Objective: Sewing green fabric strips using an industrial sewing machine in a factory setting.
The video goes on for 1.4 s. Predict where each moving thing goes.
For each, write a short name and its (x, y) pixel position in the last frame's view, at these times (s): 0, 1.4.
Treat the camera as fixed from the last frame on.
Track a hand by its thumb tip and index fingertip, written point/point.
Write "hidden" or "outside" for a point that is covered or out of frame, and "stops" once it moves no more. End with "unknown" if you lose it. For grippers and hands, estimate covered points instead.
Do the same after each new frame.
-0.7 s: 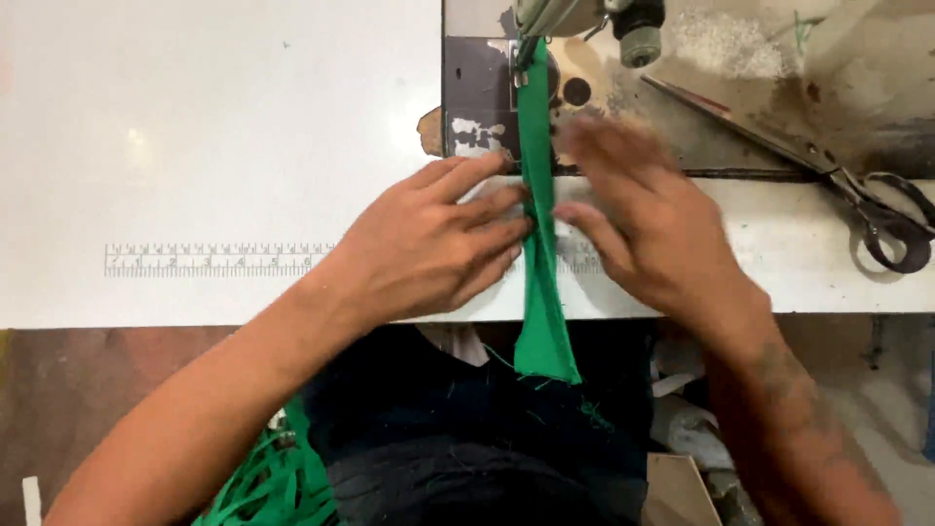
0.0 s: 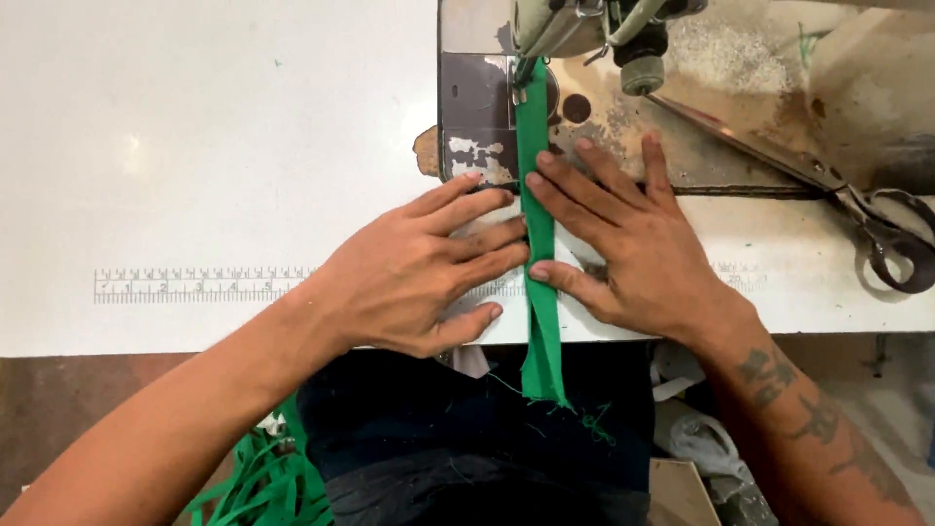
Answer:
green fabric strip: (539, 226) (528, 175)
left hand: (503, 320)/(532, 247) (498, 281)/(477, 243)
right hand: (533, 272)/(530, 177) (543, 271)/(566, 271)

